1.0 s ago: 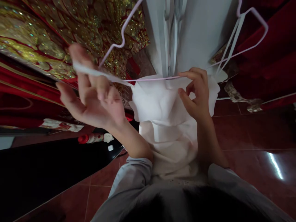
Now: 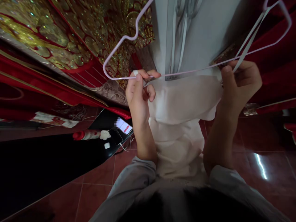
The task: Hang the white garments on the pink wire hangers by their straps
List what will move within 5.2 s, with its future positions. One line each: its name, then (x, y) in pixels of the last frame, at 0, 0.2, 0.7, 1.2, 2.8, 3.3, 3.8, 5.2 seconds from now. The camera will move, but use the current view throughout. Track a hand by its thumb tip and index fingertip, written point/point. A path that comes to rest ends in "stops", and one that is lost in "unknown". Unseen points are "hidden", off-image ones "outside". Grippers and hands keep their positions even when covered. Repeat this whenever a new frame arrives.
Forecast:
left hand: (136, 71)/(147, 80) (140, 70)/(148, 80) (138, 71)/(147, 82) (141, 72)/(149, 82) (121, 65)/(130, 72) (121, 65)/(130, 71) (123, 65)/(131, 72) (132, 70)/(138, 74)
right hand: (224, 70)/(227, 68) (219, 71)/(225, 64) (259, 46)/(271, 12) (251, 57)/(249, 33) (219, 83)/(252, 58) (251, 56)/(269, 28) (257, 44)/(285, 14) (190, 87)/(193, 70)

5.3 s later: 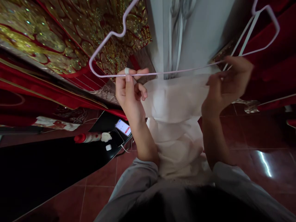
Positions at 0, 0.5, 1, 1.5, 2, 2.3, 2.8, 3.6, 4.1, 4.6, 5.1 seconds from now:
pink wire hanger: (183, 71) (181, 72) (187, 71) (192, 72) (189, 74) (189, 74) (186, 68) (185, 71) (188, 72) (188, 70) (179, 76)
left hand: (127, 71)/(133, 76) (129, 72)/(136, 78) (131, 75)/(138, 79) (125, 82)/(126, 78) (136, 66)/(123, 47) (115, 51)/(108, 41) (124, 71)/(117, 68) (126, 71)/(118, 67) (126, 68)/(118, 67) (129, 71)/(121, 68) (133, 81)/(139, 88)
right hand: (216, 76)/(225, 61) (214, 71)/(213, 71) (279, 60)/outside (213, 74)/(210, 63) (212, 75)/(210, 61) (212, 75)/(210, 59) (247, 40)/(248, 28) (235, 52)/(250, 35) (228, 50)/(249, 1) (206, 70)/(202, 54) (180, 90)/(180, 75)

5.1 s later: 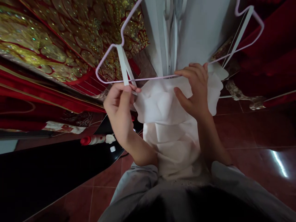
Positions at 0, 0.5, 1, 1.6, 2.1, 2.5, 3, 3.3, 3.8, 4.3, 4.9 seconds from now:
pink wire hanger: (175, 76) (179, 75) (182, 73) (183, 72) (186, 70) (184, 73) (182, 74) (182, 73) (180, 71) (185, 71) (177, 76)
white strappy dress: (171, 125) (174, 124) (176, 125) (177, 124) (176, 124) (175, 124) (172, 124) (173, 123) (174, 123) (175, 123) (173, 125)
left hand: (129, 84)/(135, 91) (115, 84)/(114, 77) (130, 80)/(136, 85) (130, 75)/(134, 83) (131, 77)/(137, 82) (121, 86)/(125, 83) (128, 64)/(118, 50) unknown
right hand: (177, 90)/(175, 75) (181, 89)/(179, 75) (229, 73)/(238, 63) unknown

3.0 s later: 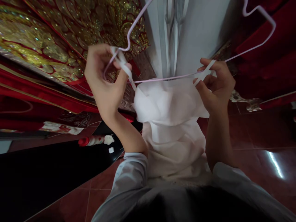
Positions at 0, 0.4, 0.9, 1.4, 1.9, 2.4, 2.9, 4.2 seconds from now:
pink wire hanger: (183, 76) (182, 75) (180, 74) (185, 74) (177, 78) (178, 77) (176, 79) (186, 75)
right hand: (195, 81)/(200, 63) (191, 85)/(195, 67) (261, 52)/(278, 37) unknown

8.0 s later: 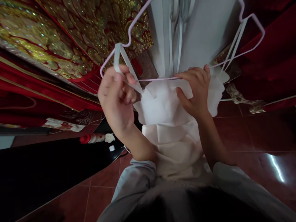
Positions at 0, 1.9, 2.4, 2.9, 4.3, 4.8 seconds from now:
pink wire hanger: (177, 78) (191, 73) (192, 79) (188, 78) (181, 73) (185, 75)
white strappy dress: (172, 126) (176, 124) (175, 127) (173, 126) (172, 125) (178, 124)
left hand: (111, 65)/(122, 71) (135, 76)/(144, 79) (130, 84)/(132, 80) (133, 73)/(124, 63) (128, 78)/(133, 80) (127, 78)/(133, 82)

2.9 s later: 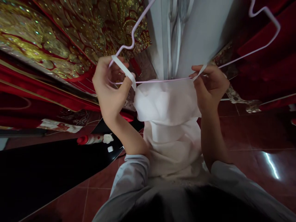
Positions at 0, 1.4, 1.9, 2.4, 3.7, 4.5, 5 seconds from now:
pink wire hanger: (187, 78) (181, 73) (184, 75) (188, 72) (177, 78) (186, 74) (191, 75)
left hand: (133, 73)/(123, 62) (127, 77)/(132, 79) (126, 78)/(133, 82) (133, 78)/(136, 82) (115, 83)/(120, 77) (140, 79)/(147, 83) (139, 79)/(145, 84)
right hand: (194, 77)/(193, 71) (206, 74)/(212, 58) (241, 45)/(253, 26) unknown

